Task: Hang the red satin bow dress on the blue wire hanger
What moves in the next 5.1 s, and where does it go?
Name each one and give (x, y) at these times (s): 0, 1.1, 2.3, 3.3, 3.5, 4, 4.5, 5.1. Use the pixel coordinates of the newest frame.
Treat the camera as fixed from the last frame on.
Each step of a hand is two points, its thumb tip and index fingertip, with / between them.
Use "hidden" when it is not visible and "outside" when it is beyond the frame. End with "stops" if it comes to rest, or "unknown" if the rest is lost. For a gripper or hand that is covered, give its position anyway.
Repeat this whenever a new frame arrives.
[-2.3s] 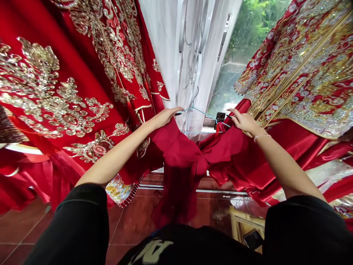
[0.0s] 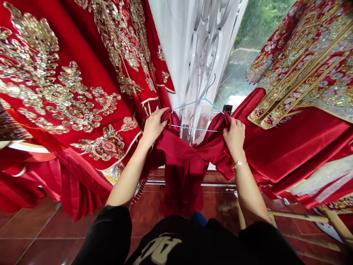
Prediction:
red satin bow dress: (186, 160) (190, 160) (186, 158) (188, 160) (188, 161) (188, 162) (191, 167) (190, 175)
blue wire hanger: (200, 116) (203, 118) (202, 118) (204, 119) (205, 119) (204, 119) (211, 116) (216, 113)
left hand: (166, 122)/(169, 108) (168, 118)/(170, 103) (153, 114)/(155, 116) (157, 119)/(153, 121) (157, 119)/(153, 121) (158, 119)/(154, 118) (164, 119)/(164, 123) (170, 117)/(172, 120)
right hand: (226, 129)/(227, 118) (233, 129)/(231, 123) (237, 125)/(237, 126) (242, 133)/(245, 134) (244, 133)/(246, 134) (241, 129)/(242, 129) (245, 156)/(248, 157) (234, 171)/(236, 171)

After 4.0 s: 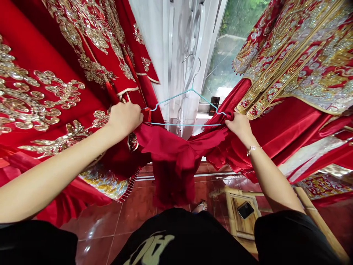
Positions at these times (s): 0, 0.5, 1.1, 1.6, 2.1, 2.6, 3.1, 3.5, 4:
red satin bow dress: (175, 157) (179, 161) (178, 169) (176, 186) (181, 187) (180, 192) (180, 188) (178, 191) (176, 192)
blue wire hanger: (189, 110) (195, 106) (200, 104) (186, 106) stops
left hand: (140, 111)/(135, 111) (147, 112)/(147, 117) (154, 109)/(157, 113) (145, 180)/(149, 182) (184, 175)/(182, 172) (182, 174)/(180, 171) (173, 175)/(176, 172) (175, 173)/(178, 169) (172, 175)/(176, 173)
right hand: (228, 120)/(229, 120) (231, 147)/(234, 148) (221, 162)/(223, 162) (203, 174)/(202, 171) (194, 170)/(195, 164) (185, 179)/(189, 173) (195, 174)/(196, 169) (200, 174)/(196, 167) (179, 176)/(174, 179)

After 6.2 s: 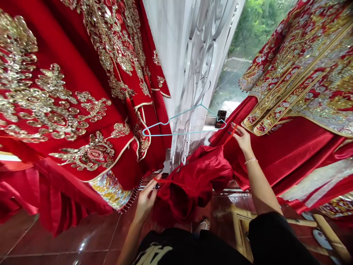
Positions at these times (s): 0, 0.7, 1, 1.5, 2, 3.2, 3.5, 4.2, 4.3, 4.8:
red satin bow dress: (190, 183) (187, 184) (184, 185) (174, 188) (174, 185) (179, 183) (182, 183) (185, 183) (184, 184) (189, 180)
blue wire hanger: (192, 122) (181, 126) (187, 121) (202, 126) (205, 125) (202, 126) (199, 125) (194, 123) stops
left hand: (155, 188)/(160, 177) (160, 190)/(165, 181) (157, 188)/(162, 180) (143, 153)/(148, 141) (143, 111)/(154, 120) (177, 105)/(173, 121) (155, 110)/(155, 113) (164, 190)/(155, 190) (157, 182)/(151, 183) (142, 152)/(140, 154)
right hand: (229, 133)/(230, 125) (217, 135)/(218, 129) (217, 142)/(215, 138) (239, 133)/(232, 131) (243, 131)/(237, 131) (237, 135)/(231, 132) (236, 135)/(230, 132) (213, 161)/(214, 161) (219, 159)/(220, 160) (239, 155)/(240, 144)

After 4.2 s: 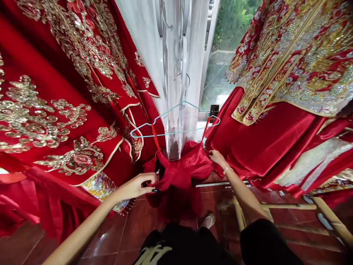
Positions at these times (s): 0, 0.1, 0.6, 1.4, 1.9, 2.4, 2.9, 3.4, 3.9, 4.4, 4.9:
red satin bow dress: (180, 179) (179, 180) (181, 175) (178, 169) (176, 169) (175, 167) (178, 166) (178, 166) (183, 164) (180, 168) (176, 165)
left hand: (156, 187)/(148, 188) (149, 180)/(144, 181) (132, 153)/(130, 155) (133, 137)/(132, 130) (132, 132)/(131, 128) (149, 116)/(150, 113) (138, 130)/(141, 123) (137, 137)/(137, 135) (139, 123)/(143, 122) (140, 123)/(142, 123) (139, 127)/(142, 122)
right hand: (208, 155)/(209, 155) (213, 152)/(214, 153) (229, 146)/(230, 135) (228, 112)/(226, 99) (212, 120)/(210, 114) (217, 125)/(212, 123) (222, 133)/(218, 125) (228, 124)/(226, 119) (223, 108)/(222, 99) (196, 96)/(193, 84) (203, 114)/(194, 108)

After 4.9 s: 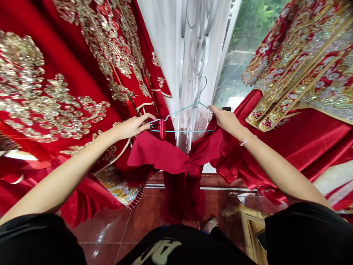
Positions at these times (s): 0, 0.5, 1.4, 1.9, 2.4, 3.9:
red satin bow dress: (185, 166) (179, 167) (186, 164) (188, 165) (197, 167) (198, 170)
left hand: (151, 126)/(154, 121) (180, 105)/(181, 105) (170, 122)/(171, 111) (212, 112)/(213, 115) (213, 114)/(219, 118) (219, 128)/(227, 128)
right hand: (216, 116)/(206, 109) (213, 117)/(205, 110) (224, 129)/(221, 121) (224, 130)/(227, 113) (235, 133)/(239, 117) (242, 126)/(253, 112)

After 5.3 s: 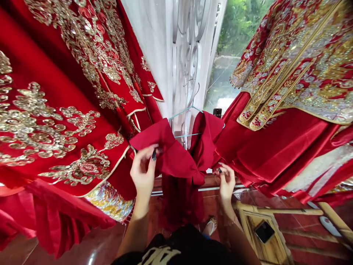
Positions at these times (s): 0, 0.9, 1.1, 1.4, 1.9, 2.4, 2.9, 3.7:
left hand: (156, 156)/(159, 140) (156, 134)/(151, 119) (154, 136)/(154, 120) (155, 136)/(154, 120) (155, 136)/(156, 120) (156, 135)/(156, 120) (153, 131)/(158, 120) (154, 134)/(160, 122)
right hand: (221, 171)/(223, 165) (215, 130)/(212, 116) (212, 131)/(214, 116) (213, 134)/(217, 118) (213, 135)/(218, 120) (213, 136)/(218, 120) (209, 128)/(211, 116) (214, 134)/(219, 118)

